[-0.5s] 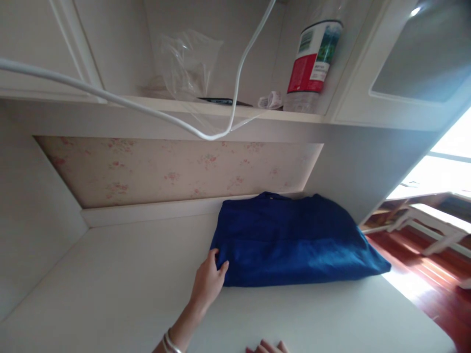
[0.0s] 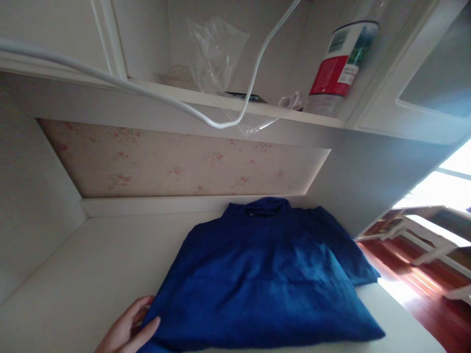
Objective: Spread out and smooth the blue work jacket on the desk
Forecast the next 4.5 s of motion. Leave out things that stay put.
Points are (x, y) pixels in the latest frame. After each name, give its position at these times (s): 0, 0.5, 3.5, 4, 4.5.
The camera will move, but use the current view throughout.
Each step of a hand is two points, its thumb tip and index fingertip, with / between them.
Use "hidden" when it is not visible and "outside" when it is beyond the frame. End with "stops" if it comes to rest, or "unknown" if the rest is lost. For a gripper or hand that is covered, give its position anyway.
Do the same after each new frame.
blue work jacket with two reflective strips: (258, 284) (170, 326) (126, 337) (123, 345) (135, 331)
left hand: (158, 313)/(156, 300) (59, 334)/(58, 321) (116, 334)/(126, 322) unknown

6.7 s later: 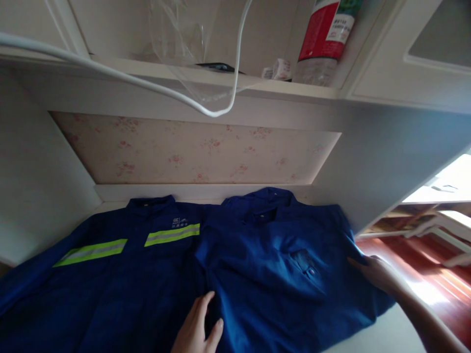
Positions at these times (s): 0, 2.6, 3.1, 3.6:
blue work jacket with two reflective strips: (283, 279) (168, 205) (141, 278) (137, 276)
left hand: (214, 317)/(213, 293) (43, 207)/(42, 200) unknown
right hand: (347, 257)/(356, 266) (228, 157)/(223, 163) (223, 258)/(222, 264) (210, 301)/(205, 291)

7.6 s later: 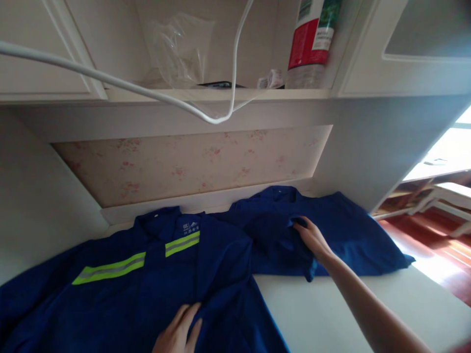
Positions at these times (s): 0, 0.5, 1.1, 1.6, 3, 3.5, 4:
blue work jacket with two reflective strips: (283, 240) (288, 240) (293, 241) stops
blue work jacket with two reflective strips: (158, 294) (167, 297) (139, 304) (139, 304) (139, 304) hidden hidden
blue work jacket with long reflective stripe: (335, 230) (335, 230) (314, 196) (283, 278) (90, 258) (118, 314) outside
left hand: (197, 320)/(203, 305) (260, 335)/(261, 312) (239, 302)/(229, 282) (202, 290)/(220, 283) unknown
right hand: (288, 223)/(285, 218) (284, 268)/(274, 243) (331, 180)/(328, 181) (319, 269)/(302, 256) (246, 159)/(244, 166) unknown

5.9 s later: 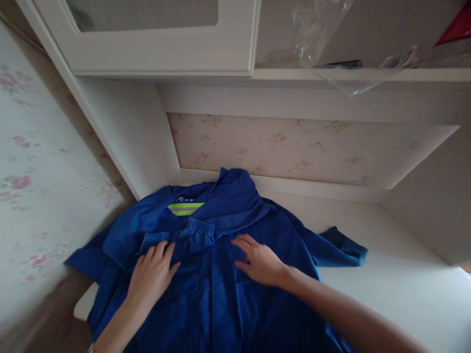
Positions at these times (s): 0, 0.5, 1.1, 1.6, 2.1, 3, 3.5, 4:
blue work jacket with long reflective stripe: (213, 270) (211, 252) (214, 252) (210, 246) (212, 231) (223, 254) (215, 240) (215, 240)
right hand: (239, 270)/(231, 251) (313, 215)/(303, 209) (283, 187)/(283, 184) (260, 183)/(257, 183) (265, 177)/(264, 176) (362, 258)/(348, 252) (271, 301)/(268, 273) (275, 288)/(269, 267)

